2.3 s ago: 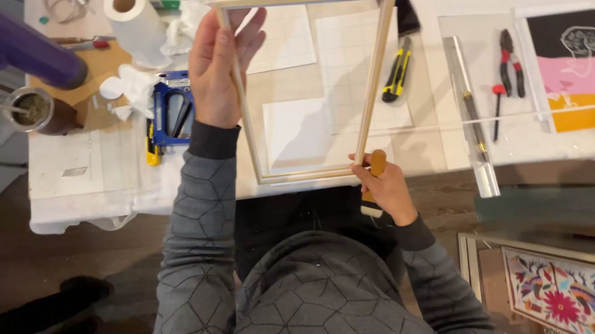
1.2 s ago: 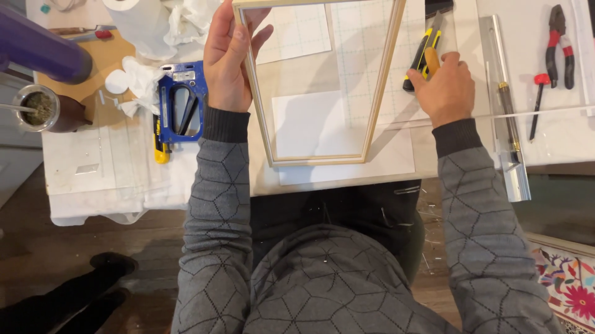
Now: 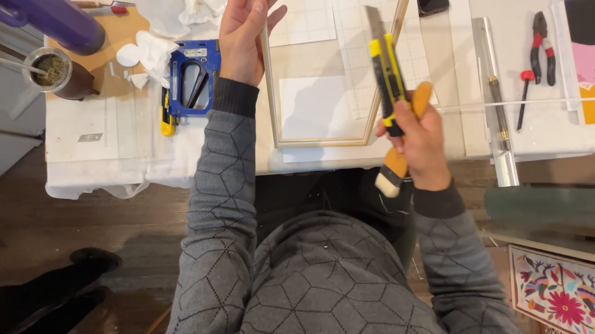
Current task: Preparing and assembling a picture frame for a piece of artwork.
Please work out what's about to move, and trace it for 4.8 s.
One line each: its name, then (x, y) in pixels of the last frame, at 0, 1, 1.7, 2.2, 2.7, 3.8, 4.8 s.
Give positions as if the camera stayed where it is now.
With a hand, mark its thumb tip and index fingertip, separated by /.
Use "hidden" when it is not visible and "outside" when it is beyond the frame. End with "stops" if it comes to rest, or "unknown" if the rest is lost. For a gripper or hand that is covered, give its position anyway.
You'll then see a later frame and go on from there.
wooden picture frame with glass: (330, 60) (322, 52) (323, 53) (325, 51) (324, 52) (324, 59) (317, 55)
wooden-handled flat brush: (404, 141) (369, 125) (369, 126) (369, 125) (369, 123) (414, 157) (367, 132)
yellow and black utility knife: (387, 72) (347, 57) (348, 58) (350, 55) (349, 53) (454, 83) (345, 71)
left hand: (259, 7)/outside (257, 6)/outside (255, 6)/outside (255, 6)/outside (255, 6)/outside (256, 8)/outside (245, 2)/outside
right hand: (401, 100)/(391, 104) (359, 80)/(357, 88) (359, 80)/(357, 87) (360, 78)/(358, 88) (359, 77)/(357, 83) (445, 118)/(423, 113) (353, 95)/(350, 96)

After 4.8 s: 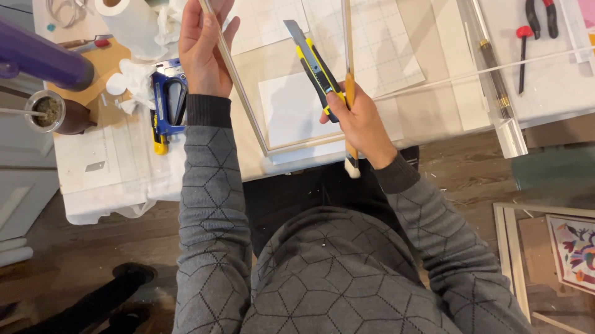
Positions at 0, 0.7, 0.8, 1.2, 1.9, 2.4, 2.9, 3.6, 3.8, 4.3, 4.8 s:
wooden picture frame with glass: (290, 58) (290, 59) (290, 59) (291, 58) (292, 58) (289, 60) (284, 61) (288, 65) (289, 66) (288, 74) (293, 76)
wooden-handled flat brush: (351, 128) (347, 122) (347, 122) (346, 121) (348, 123) (349, 161) (293, 235) (450, 100) (444, 54) (466, 14) (458, 20)
yellow and black utility knife: (316, 71) (309, 63) (309, 62) (309, 61) (311, 65) (298, 155) (255, 272) (425, 47) stops
left hand: (207, 19)/outside (208, 22)/outside (208, 22)/outside (209, 22)/outside (210, 22)/outside (208, 22)/outside (202, 19)/outside (211, 16)/outside (212, 16)/outside (211, 31)/(207, 10) (215, 34)/(211, 9)
right hand: (330, 93)/(329, 94) (323, 85)/(323, 86) (322, 83)/(321, 86) (321, 82)/(321, 85) (323, 86)/(324, 87) (325, 166)/(320, 161) (285, 255)/(280, 258) (436, 54)/(435, 68) (432, 54)/(442, 65) (453, 26)/(476, 20) (449, 34)/(475, 11)

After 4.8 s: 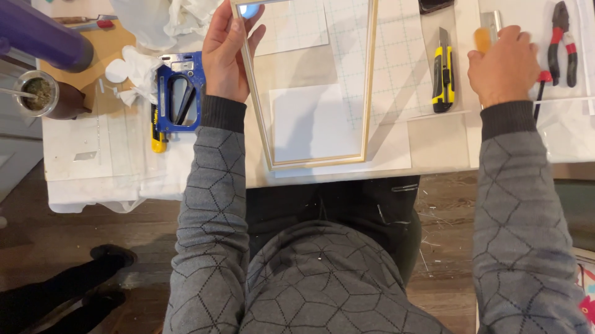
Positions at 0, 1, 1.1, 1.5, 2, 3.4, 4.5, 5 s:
wooden picture frame with glass: (311, 79) (293, 83) (294, 79) (301, 29) outside outside stops
wooden-handled flat brush: (483, 41) (498, 54) stops
long thin white strip: (539, 101) (539, 101) (539, 101) (539, 101) (539, 101) (541, 91) (594, 93) hidden
left hand: (236, 26)/outside (213, 52)/(209, 33) (211, 59)/(207, 41) (225, 55)/(219, 45) (243, 43)/(239, 32) (246, 21)/(244, 18) (304, 123)/(293, 93) (297, 126)/(284, 99)
right hand: (475, 55)/(505, 35) (386, 137)/(378, 126) (378, 136)/(374, 124) (369, 88)/(370, 68) (388, 8)/(385, 2) (463, 79)/(465, 75) (515, 97)/(511, 93) unknown

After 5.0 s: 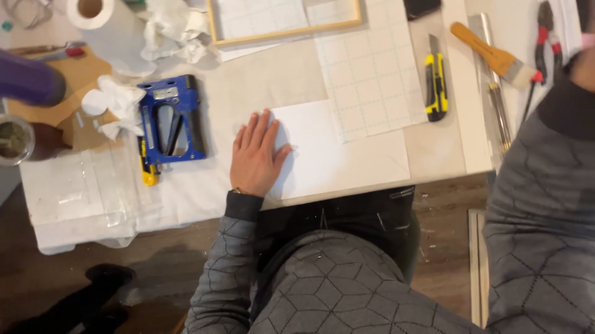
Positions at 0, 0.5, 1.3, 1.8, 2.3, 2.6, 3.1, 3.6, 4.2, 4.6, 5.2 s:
yellow and black utility knife: (435, 82) (435, 82) (435, 82) (441, 72) (288, 75) (264, 60) stops
green-gridded backing sheet: (370, 70) (370, 70) (370, 70) (370, 70) (370, 70) (370, 70) (361, 79) (315, 80) (309, 77) stops
left hand: (289, 146)/(273, 120) (287, 139)/(272, 114) (268, 123)/(275, 105) (266, 127)/(271, 112) (264, 125)/(268, 114) (267, 126)/(272, 115) (270, 127)/(271, 115) (267, 129)/(260, 110) (290, 186)/(279, 160) (303, 189)/(296, 162) (305, 186)/(299, 161)

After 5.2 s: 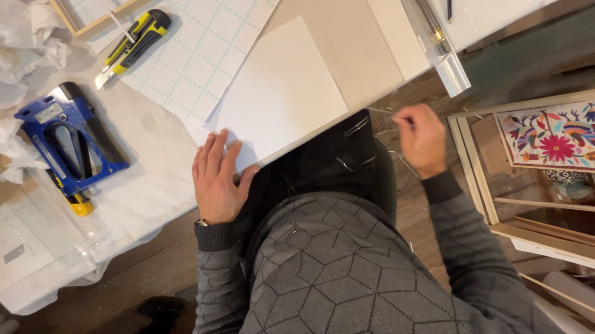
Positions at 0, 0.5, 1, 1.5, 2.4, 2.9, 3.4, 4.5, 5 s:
plain white sheet: (270, 95) (270, 95) (271, 92) (279, 90) (299, 87) (307, 81) (306, 76) (313, 78) (313, 78)
left hand: (255, 166)/(238, 144) (256, 167)/(238, 143) (254, 166)/(235, 141) (266, 159)/(251, 135) (296, 145)/(284, 124) (293, 145)/(247, 122) (294, 146)/(248, 121) (292, 146)/(252, 125) (292, 147)/(255, 125)
right hand: (399, 119)/(403, 118) (433, 162)/(447, 160) (331, 97)/(344, 85) (345, 81)/(356, 87) (380, 77)/(398, 80) (395, 102)/(398, 86) (398, 100)/(399, 82) (444, 78)/(428, 65) outside

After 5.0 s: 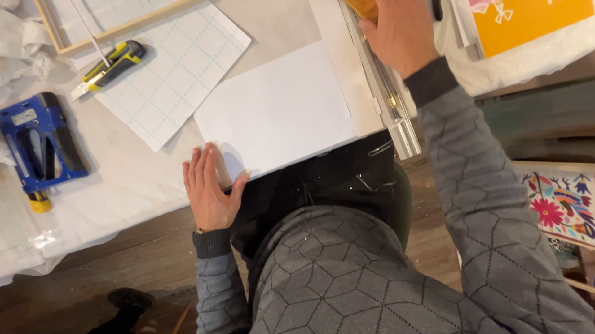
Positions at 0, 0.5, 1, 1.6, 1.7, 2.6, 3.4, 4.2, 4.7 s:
wooden-handled flat brush: (364, 8) outside outside outside outside outside hidden hidden hidden
black, pink and orange art print: (525, 19) (525, 19) (510, 15) (507, 15) (513, 15) (341, 107) (333, 127) (315, 101) (273, 133)
left hand: (247, 173)/(210, 149) (246, 174)/(214, 149) (246, 174)/(214, 149) (246, 174)/(212, 149) (246, 174)/(212, 149) (218, 150)/(227, 131) (230, 174)/(233, 165) (212, 160)/(208, 143) (198, 176)/(190, 161)

